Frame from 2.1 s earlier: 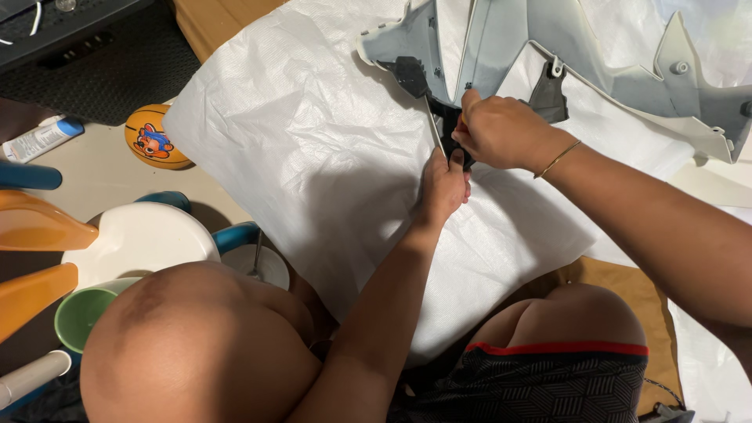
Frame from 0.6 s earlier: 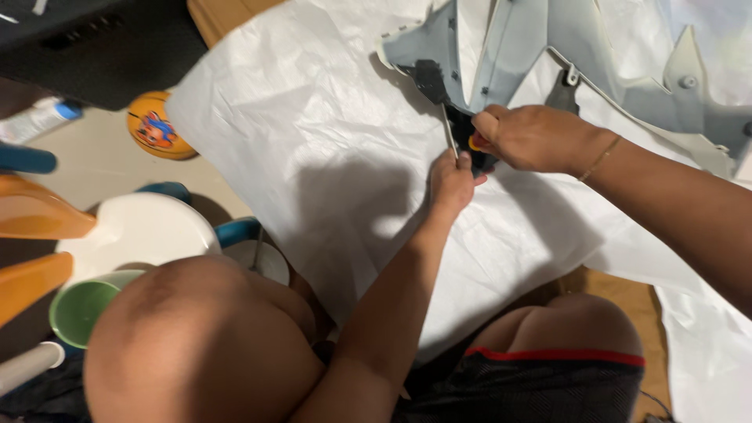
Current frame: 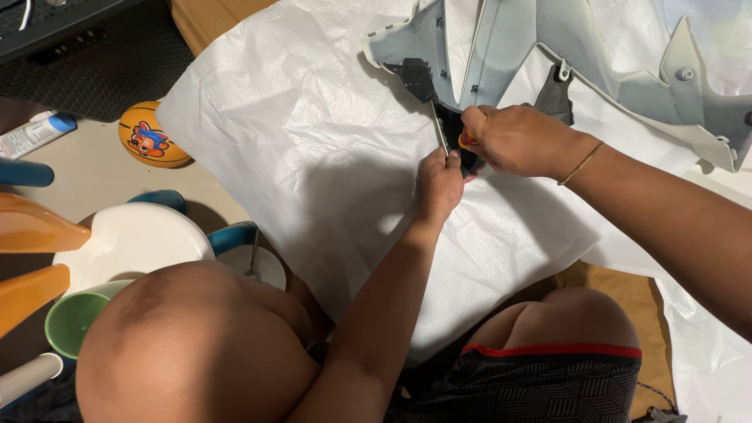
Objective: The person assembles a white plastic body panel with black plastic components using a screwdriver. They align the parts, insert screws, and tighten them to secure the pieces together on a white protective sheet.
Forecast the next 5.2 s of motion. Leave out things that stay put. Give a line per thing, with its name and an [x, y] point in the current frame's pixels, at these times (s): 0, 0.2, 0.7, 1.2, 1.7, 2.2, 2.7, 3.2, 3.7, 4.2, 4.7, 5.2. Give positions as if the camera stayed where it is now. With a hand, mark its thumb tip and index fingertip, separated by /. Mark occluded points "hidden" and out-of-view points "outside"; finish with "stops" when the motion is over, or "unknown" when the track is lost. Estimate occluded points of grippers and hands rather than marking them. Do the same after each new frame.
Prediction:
white body panel with black trim: [537, 28] [538, 31] [539, 32] [544, 32] [571, 26] [582, 37] [578, 39] [594, 53] [601, 35] [598, 33] [575, 34] [584, 36]
stubby red and yellow screwdriver: [466, 139] [464, 137] [466, 129] [479, 133] [506, 215] [529, 228] stops
left hand: [456, 150]/[468, 161] [455, 148]/[468, 156] [454, 150]/[465, 156] [454, 151]/[457, 161] [485, 160]/[481, 159] [478, 160]/[486, 165] [467, 157]/[471, 150] [405, 79]/[399, 81] [396, 67]/[401, 76] [405, 64]/[409, 65] [443, 85]/[429, 81] [462, 86]/[447, 88]
right hand: [472, 146]/[485, 129] [464, 147]/[481, 128] [462, 147]/[482, 127] [477, 149]/[492, 126] [521, 195]/[529, 182] [511, 130]/[507, 125] [515, 140]/[509, 134] [487, 137]/[490, 108] [482, 126]/[479, 100] [491, 122]/[487, 98] [523, 143]/[536, 106] [537, 171]/[559, 150]

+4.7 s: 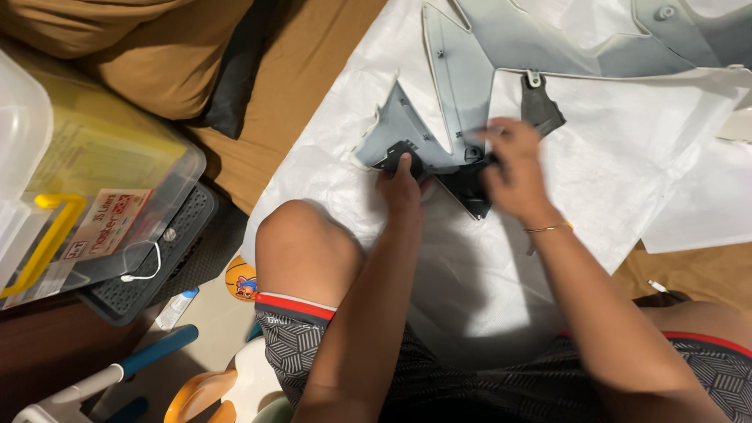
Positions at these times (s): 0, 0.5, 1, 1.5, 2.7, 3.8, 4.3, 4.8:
white body panel with black trim: [491, 55] [498, 54] [485, 41] [430, 45] [534, 108] [492, 129] [461, 139] [420, 154]
left hand: [405, 154]/[397, 152] [419, 148]/[414, 149] [391, 137]/[394, 139] [365, 131]/[341, 125] [385, 8]/[388, 12] [452, 204]/[450, 138] [403, 166]/[424, 134] [630, 217]/[594, 179]
right hand: [490, 169]/[479, 138] [532, 176]/[544, 146] [538, 114]/[531, 111] [561, 127]/[560, 118] [444, 257]/[454, 260] [728, 254]/outside outside [703, 270]/outside

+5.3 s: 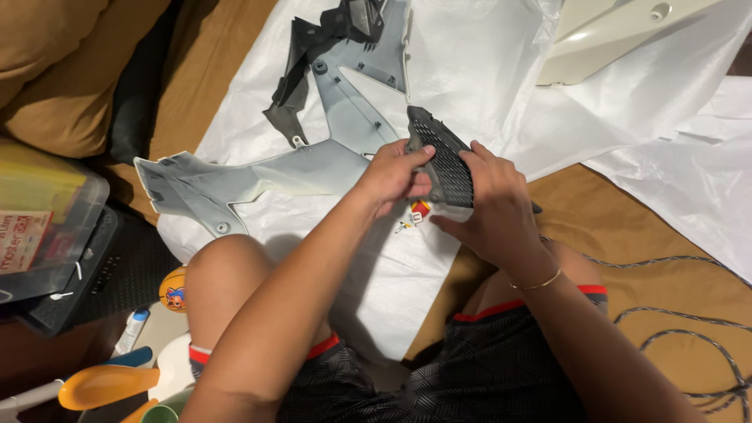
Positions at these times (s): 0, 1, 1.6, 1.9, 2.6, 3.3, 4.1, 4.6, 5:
black triangular mesh grille: [444, 162] [468, 152] [368, 117] [375, 111] [367, 110] [372, 102] [360, 102] [336, 82] [340, 83]
left hand: [430, 146]/[436, 151] [422, 203]/[411, 211] [374, 136]/[381, 135] [379, 160]/[385, 157] [386, 152]/[395, 156] [386, 156]/[393, 150] [388, 155]/[390, 150] [367, 123]/[365, 119] [369, 125]/[368, 121]
right hand: [438, 218]/[462, 150] [499, 178]/[489, 174] [420, 151]/[413, 145] [420, 146]/[416, 143] [406, 145]/[408, 137] [406, 142]/[409, 132] [400, 134]/[402, 135] [373, 106]/[378, 110] [380, 108]/[385, 113]

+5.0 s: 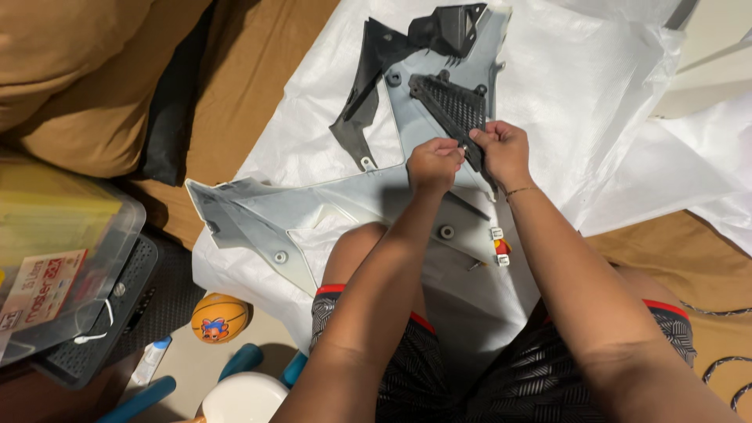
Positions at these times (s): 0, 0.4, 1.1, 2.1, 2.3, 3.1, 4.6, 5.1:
black triangular mesh grille: [454, 108] [455, 106] [457, 109] [451, 108] [453, 107] [473, 102] outside outside
left hand: [461, 148]/[457, 143] [464, 147]/[458, 147] [464, 150]/[464, 155] [456, 155]/[455, 144] [457, 154]/[456, 141] [469, 117]/[472, 122] [700, 318]/[691, 304] outside
right hand: [473, 130]/[478, 135] [476, 129]/[482, 134] [477, 134]/[485, 142] [473, 130]/[481, 137] [477, 125]/[480, 135] [509, 124]/[503, 131] outside outside

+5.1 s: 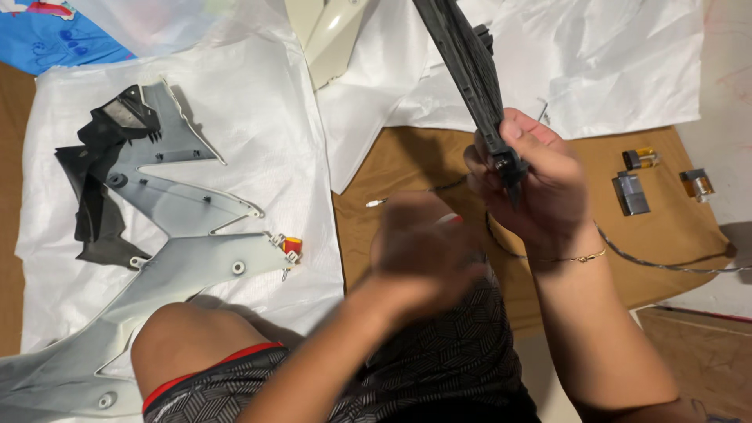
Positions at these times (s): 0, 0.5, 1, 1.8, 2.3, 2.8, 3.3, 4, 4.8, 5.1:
black triangular mesh grille: [470, 71] [448, 96] [454, 119] [402, 142] [383, 147] [353, 165] [346, 163] [370, 155] [359, 163] [358, 164]
left hand: [482, 267]/[474, 253] [455, 220]/[453, 204] [452, 238]/[451, 226] [412, 254]/[409, 242] [407, 259]/[405, 258] [385, 250]/[379, 247] [362, 240]/[352, 245] [380, 234]/[382, 229] [367, 242]/[368, 246] [364, 239]/[364, 242]
right hand: [516, 121]/[509, 144] [482, 153]/[462, 159] [472, 169]/[463, 179] [427, 191]/[419, 188] [419, 194]/[411, 191] [393, 204]/[384, 208] [380, 201]/[376, 209] [398, 194]/[389, 201] [393, 204]/[389, 207] [394, 203]/[387, 210]

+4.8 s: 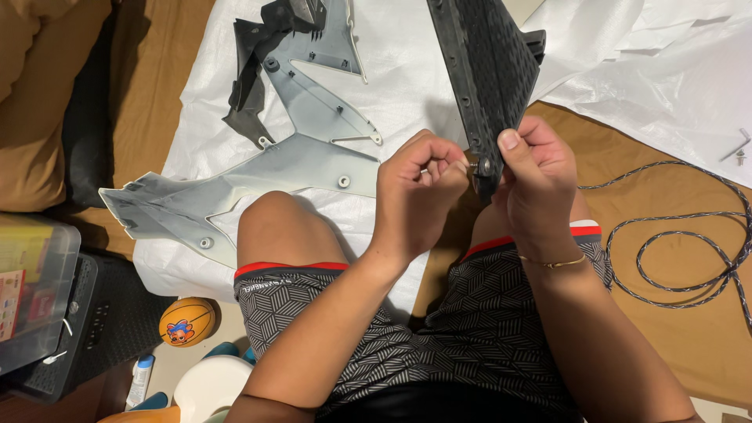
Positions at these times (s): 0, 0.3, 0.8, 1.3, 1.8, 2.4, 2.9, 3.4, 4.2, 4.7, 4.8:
black triangular mesh grille: [491, 71] [489, 72] [539, 63] [532, 59] [463, 84] [330, 52] [330, 46] [332, 46] [340, 70] stops
left hand: [464, 166]/[464, 169] [462, 162]/[461, 165] [431, 157]/[435, 157] [423, 262]/[415, 255] [421, 294]/[426, 290] [331, 101]/[336, 102] [350, 95]/[358, 100] [356, 93]/[362, 98] [357, 100]/[362, 104] [368, 104]/[368, 109] [368, 104]/[369, 109]
right hand: [510, 135]/[504, 138] [512, 134]/[500, 140] [550, 118]/[533, 118] [548, 117]/[530, 124] [497, 136]/[494, 142] [362, 78]/[365, 82] [355, 75]/[361, 81] [357, 72]/[365, 77] [368, 85]/[376, 89] stops

